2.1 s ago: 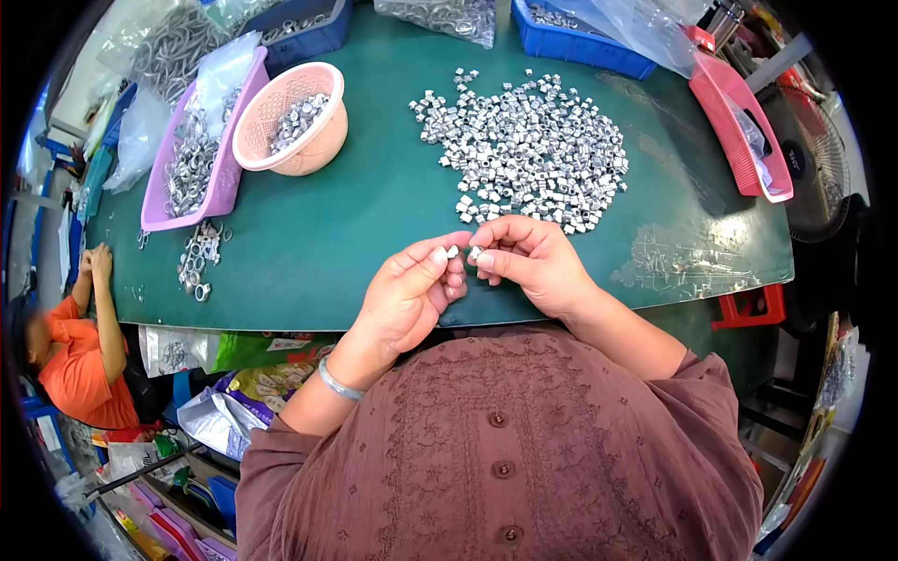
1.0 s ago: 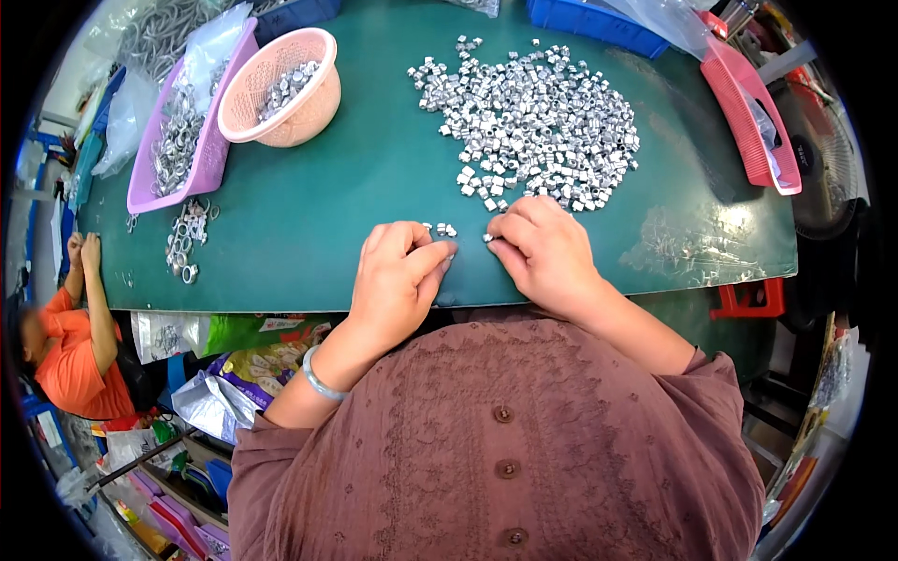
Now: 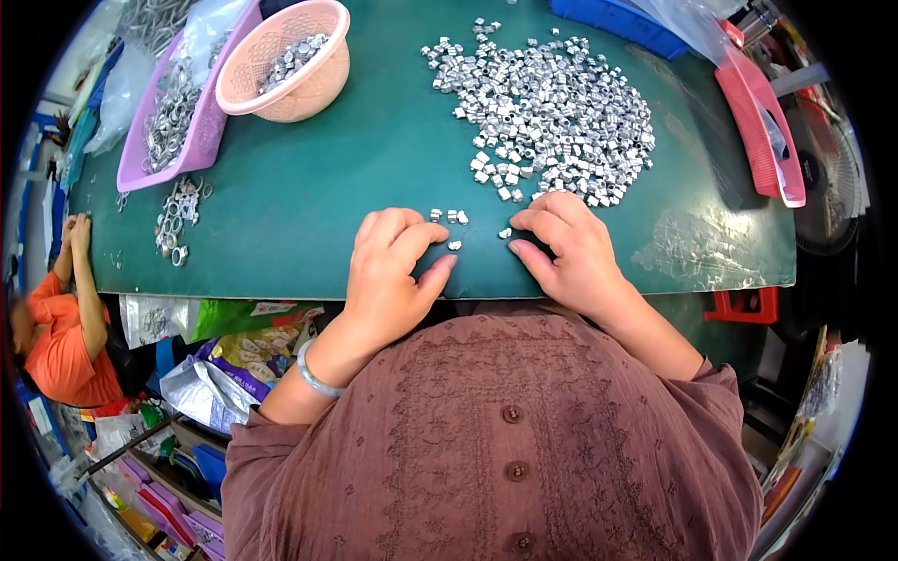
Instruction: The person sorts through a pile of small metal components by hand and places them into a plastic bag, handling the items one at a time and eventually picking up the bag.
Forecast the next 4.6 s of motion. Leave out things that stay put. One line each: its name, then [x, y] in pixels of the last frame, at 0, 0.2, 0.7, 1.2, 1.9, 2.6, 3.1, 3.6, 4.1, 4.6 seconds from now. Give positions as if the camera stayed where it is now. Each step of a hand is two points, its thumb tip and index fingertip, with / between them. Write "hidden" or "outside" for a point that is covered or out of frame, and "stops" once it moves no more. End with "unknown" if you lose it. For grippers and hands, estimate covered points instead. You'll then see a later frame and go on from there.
small silver metal piece: hidden hidden [502, 194] [496, 199] [488, 214] [491, 218] stops
small silver metal piece: hidden hidden hidden hidden hidden [519, 193] [518, 193] [517, 196] [508, 219] [507, 220]
left hand: [443, 258]/[441, 237] [443, 261]/[449, 244] [446, 252]/[450, 244] [448, 247]/[454, 231] [461, 229]/[462, 210] [479, 227]/[483, 208] [476, 231]/[480, 209] [478, 231]/[481, 205] [471, 232]/[479, 212] [458, 193]/[466, 172]
right hand: [517, 244]/[518, 226] [519, 245]/[520, 227] [508, 242]/[511, 233] [513, 208]/[505, 199] [497, 220]/[498, 215] [531, 211]/[529, 199] [519, 210]/[521, 197] [520, 211]/[521, 201] [515, 229]/[513, 219] [508, 207]/[506, 198]

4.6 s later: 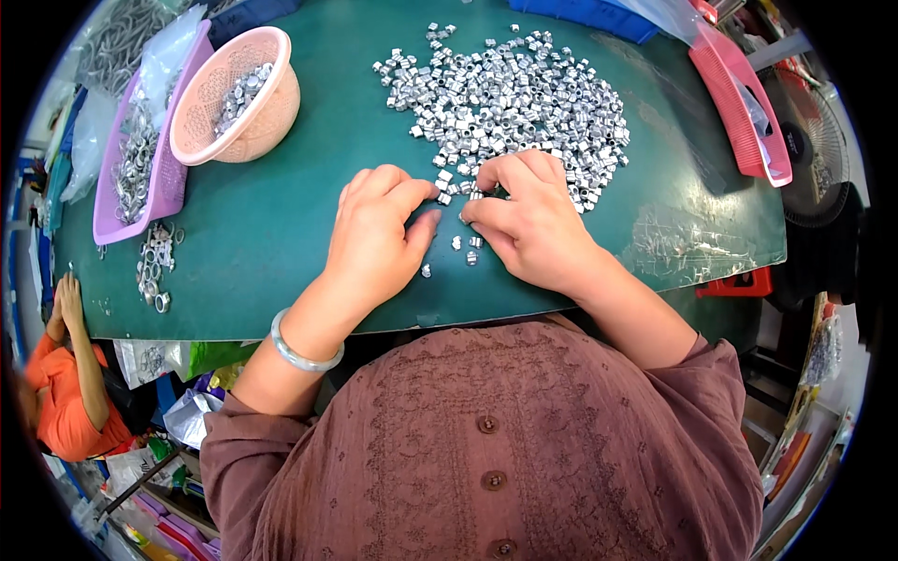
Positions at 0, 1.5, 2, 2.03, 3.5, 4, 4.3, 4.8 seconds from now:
left hand: [425, 214]/[430, 192] [431, 215]/[440, 204] [436, 217]/[442, 203] [437, 217]/[443, 202] [437, 209]/[440, 197] [437, 209]/[438, 197] [456, 209]/[452, 197] [450, 212]/[448, 202]
right hand: [478, 224]/[474, 215] [500, 218]/[489, 205] [481, 216]/[478, 209] [479, 215]/[477, 208] [475, 218]/[476, 205] [497, 218]/[492, 194] [492, 213]/[490, 198] [503, 194]/[497, 191]

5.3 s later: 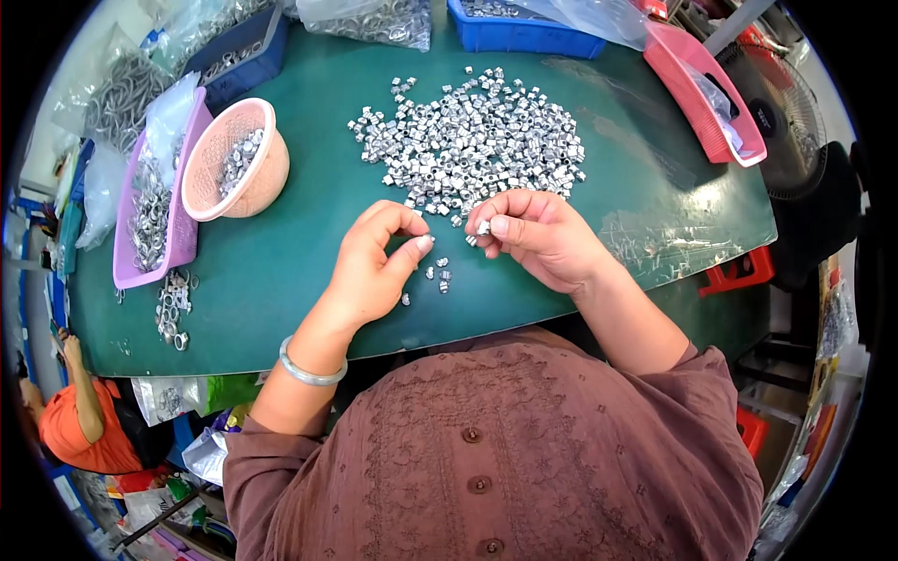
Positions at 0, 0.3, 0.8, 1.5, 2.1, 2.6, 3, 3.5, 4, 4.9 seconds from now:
small silver metal piece: [429, 238] [421, 243] [417, 237] [421, 245] [424, 263] [426, 278] [422, 276] [335, 272] stops
small silver metal piece: [483, 227] [476, 239] [471, 235] [467, 236] [447, 245] [443, 249] [441, 247] hidden hidden hidden
left hand: [424, 244]/[421, 235] [407, 238]/[419, 225] [394, 231]/[421, 219] [403, 244]/[416, 227] [413, 235]/[430, 240] [422, 231]/[443, 249] [414, 226]/[439, 254] [321, 269]/[342, 252] [366, 279]/[371, 265] [323, 278]/[344, 269]
right hand: [494, 222]/[478, 225] [485, 231]/[474, 233] [480, 228]/[465, 223] [476, 234]/[457, 219] [455, 254]/[440, 221] [452, 255]/[432, 221] [453, 246]/[433, 208] [462, 276]/[448, 245] [435, 285]/[420, 259] [448, 244]/[445, 243]

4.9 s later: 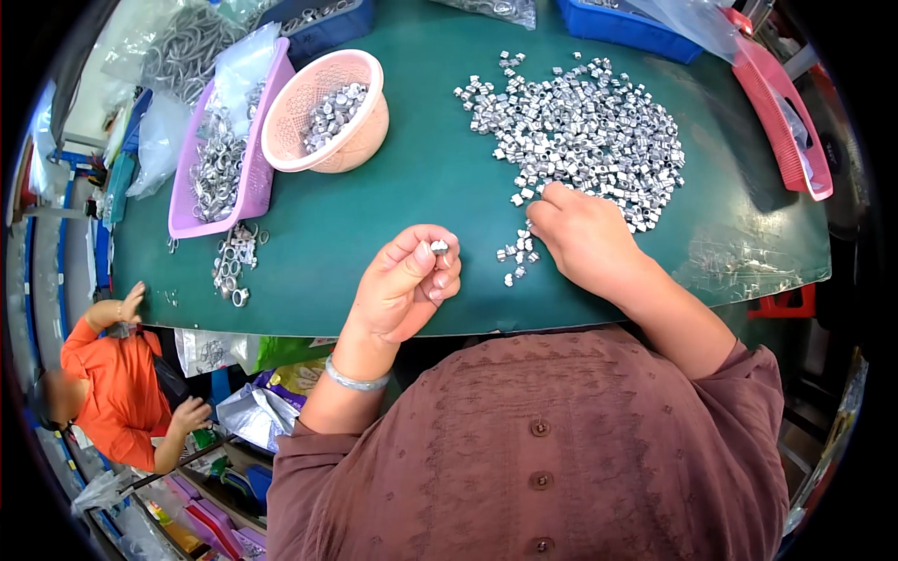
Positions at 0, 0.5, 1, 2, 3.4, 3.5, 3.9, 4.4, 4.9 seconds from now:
left hand: [424, 247]/[448, 240] [421, 230]/[446, 235] [428, 229]/[455, 225] [490, 263]/[494, 237] [493, 232]/[493, 213] [493, 232]/[493, 213] [496, 233]/[495, 212] [500, 214]/[509, 218] [494, 209]/[510, 222]
right hand: [547, 228]/[545, 226] [541, 226]/[547, 223] [540, 235]/[545, 225] [534, 218]/[529, 212] [533, 212]/[528, 205] [533, 213]/[527, 206] [530, 225]/[517, 210] [519, 218]/[517, 207] [516, 220]/[515, 207]

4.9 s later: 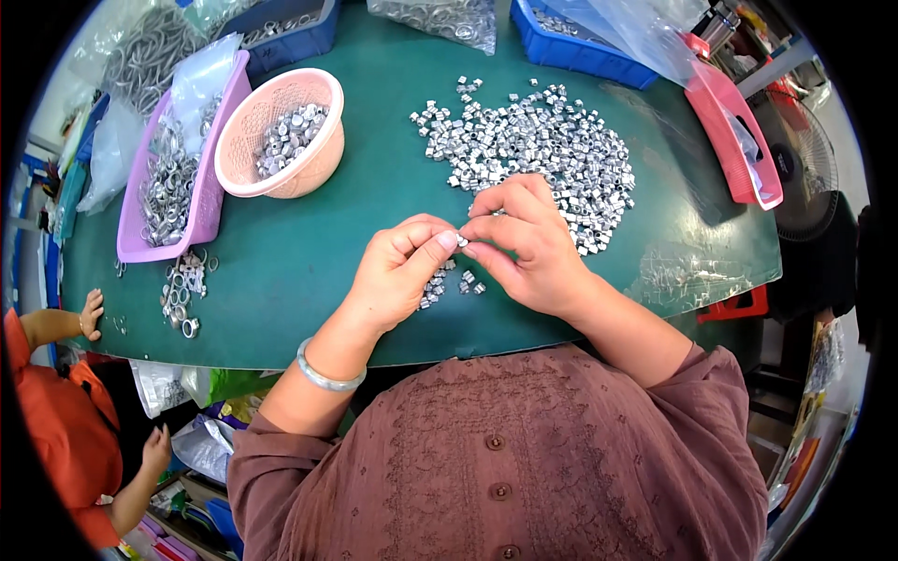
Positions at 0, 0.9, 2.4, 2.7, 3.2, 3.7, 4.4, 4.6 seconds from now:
small silver metal piece: hidden hidden [526, 290] [541, 301] [534, 284] [522, 267] [484, 246] [475, 241]
small silver metal piece: hidden hidden [560, 287] [572, 292] [563, 280] [549, 269] [526, 250] [518, 245]
left hand: [450, 235]/[466, 248] [447, 274]/[465, 256] [521, 293]/[528, 274] [534, 304]/[545, 281] [531, 288]/[537, 268] [521, 274]/[526, 252] [486, 251]/[486, 232] [479, 245]/[472, 229]
right hand: [472, 247]/[472, 234] [517, 234]/[511, 226] [564, 289]/[544, 271] [575, 296]/[554, 276] [563, 282]/[545, 267] [547, 275]/[531, 261] [523, 257]/[512, 244] [517, 253]/[506, 242]

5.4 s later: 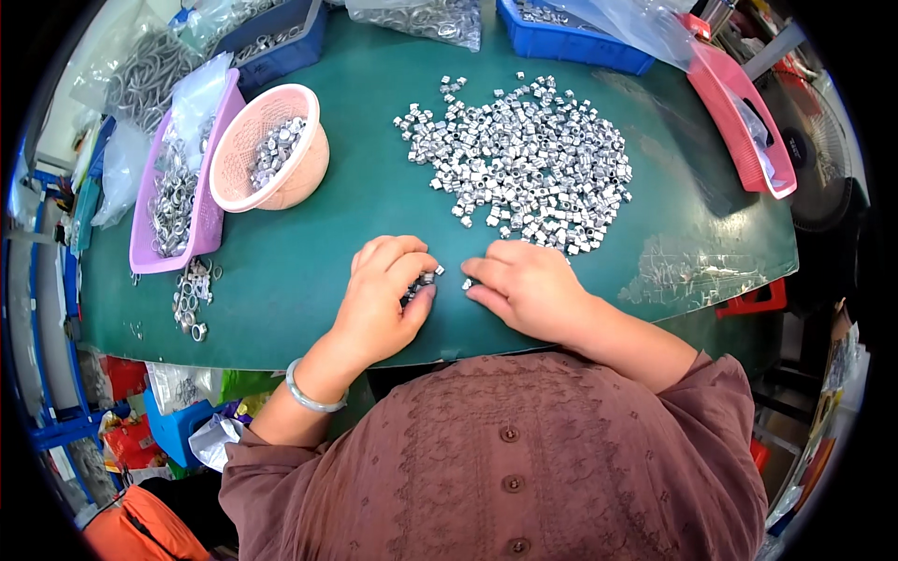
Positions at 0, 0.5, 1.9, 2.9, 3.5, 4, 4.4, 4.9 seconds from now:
left hand: [425, 285]/[429, 265] [441, 232]/[439, 214] [447, 223]/[447, 219] [448, 233]/[466, 228] [456, 199]/[455, 193] [461, 214]/[468, 202] [457, 212]/[465, 202] [448, 219]/[467, 193]
right hand: [478, 287]/[473, 268] [472, 236]/[482, 231] [491, 253]/[489, 248] [503, 214]/[497, 205] [493, 199]/[486, 194] [493, 205]/[489, 195] [500, 224]/[498, 193] [504, 250]/[494, 240]

